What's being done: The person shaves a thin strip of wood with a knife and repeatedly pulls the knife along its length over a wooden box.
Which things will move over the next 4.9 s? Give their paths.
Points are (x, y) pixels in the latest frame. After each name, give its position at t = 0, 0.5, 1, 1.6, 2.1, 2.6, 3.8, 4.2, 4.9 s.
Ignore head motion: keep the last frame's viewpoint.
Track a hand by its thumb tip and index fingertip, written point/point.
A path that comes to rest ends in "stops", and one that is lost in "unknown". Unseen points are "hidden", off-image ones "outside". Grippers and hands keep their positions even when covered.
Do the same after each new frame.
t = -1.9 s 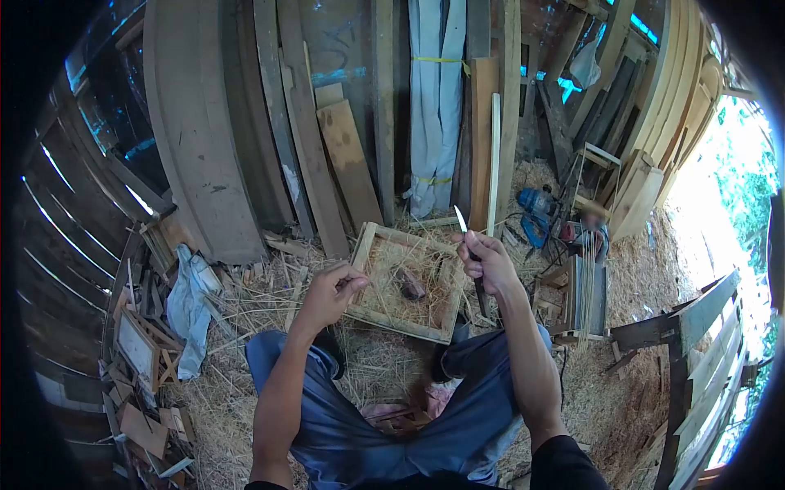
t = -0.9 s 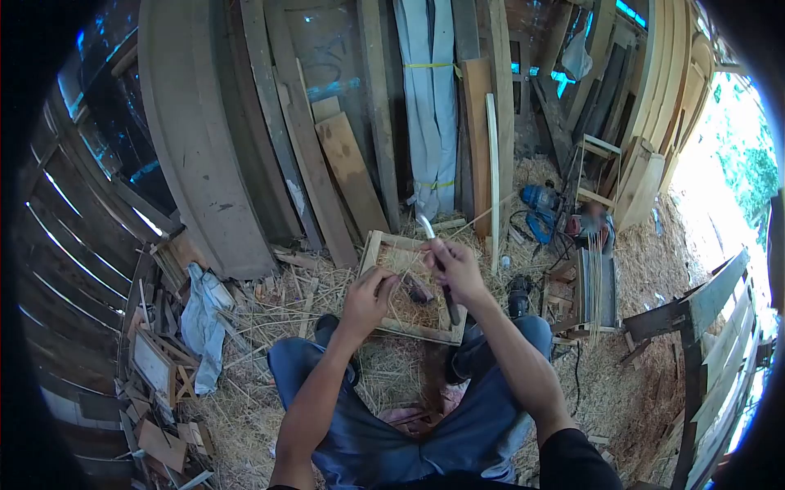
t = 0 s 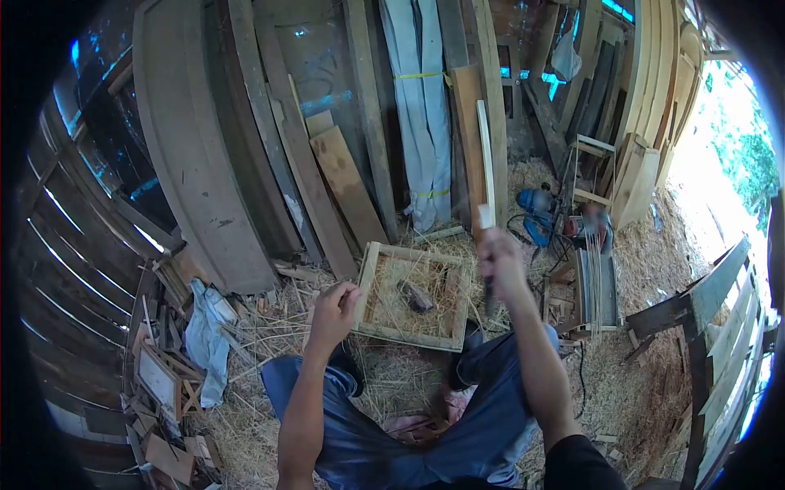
knife with dark handle: (488, 255) (480, 259) (508, 248) (500, 252) (429, 265) (416, 288) (432, 249) (431, 280) (435, 276)
thin wood strip: (411, 257) (425, 267) (404, 246) (427, 265) (352, 243) (309, 244) (393, 257) (433, 253) (433, 252)
left hand: (358, 287)/(356, 289) (369, 293)/(366, 292) (356, 290)/(355, 291) (357, 293)/(355, 292) (364, 269)/(367, 265) (332, 257)/(332, 254) (371, 284)/(369, 281) (386, 291)/(387, 290) (391, 295)/(396, 299)
right hand: (491, 229)/(479, 227) (480, 228)/(465, 239) (513, 221)/(504, 222) (502, 221)/(490, 228) (416, 263)/(419, 269) (400, 293)/(402, 290) (427, 244)/(432, 226) (419, 256)/(409, 266) (424, 252)/(417, 266)

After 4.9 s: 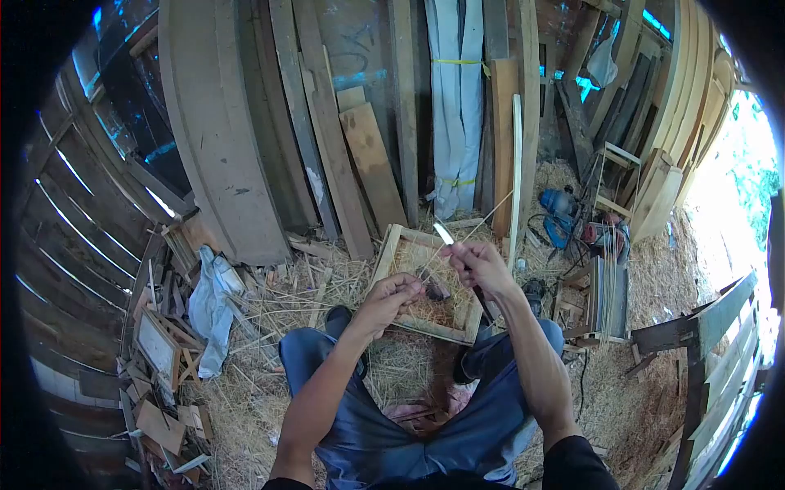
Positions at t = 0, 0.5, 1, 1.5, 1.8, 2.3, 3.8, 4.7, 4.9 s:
knife with dark handle: (464, 267) (481, 255) (499, 249) (485, 256) (463, 275) (488, 258) (487, 256) (481, 272) (525, 253)
thin wood strip: (464, 241) (462, 247) (460, 257) (460, 246) (463, 245) (460, 252) (462, 251) (461, 248) (453, 245)
left hand: (416, 281)/(420, 286) (412, 287)/(418, 292) (412, 289)/(417, 296) (415, 289)/(416, 293) (415, 287)/(416, 288) (411, 288)/(410, 286) (412, 287)/(412, 288) (409, 287)/(409, 287) (397, 284)/(398, 284)
right hand: (455, 241)/(445, 254) (475, 230)/(461, 240) (499, 217)/(483, 225) (477, 231)/(463, 240) (452, 251)/(439, 262) (478, 233)/(463, 240) (478, 234)/(465, 244) (466, 245)/(455, 258) (531, 214)/(519, 220)

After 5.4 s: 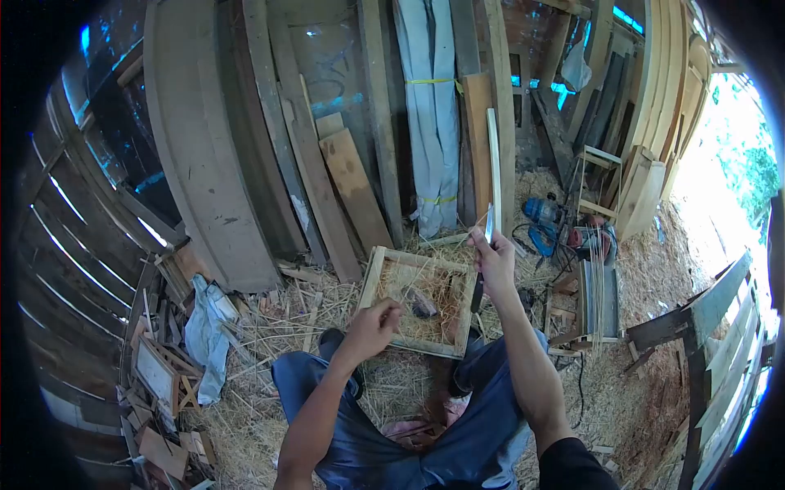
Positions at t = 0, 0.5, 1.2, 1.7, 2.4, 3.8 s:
knife with dark handle: (483, 257) (449, 276) (448, 270) (487, 258) (448, 281) (434, 304)
thin wood strip: (442, 263) (422, 273) (423, 278) (405, 274) (422, 266) (309, 261)
left hand: (394, 305)/(395, 305) (410, 289)/(415, 289) (404, 291)/(408, 293) (386, 286)/(392, 290) (406, 294)/(410, 298) (289, 247)/(290, 246)
right hand: (480, 225)/(474, 230) (432, 257)/(429, 263) (429, 262)/(428, 274) (481, 229)/(474, 241) (435, 257)/(422, 265) (419, 309)/(421, 312)

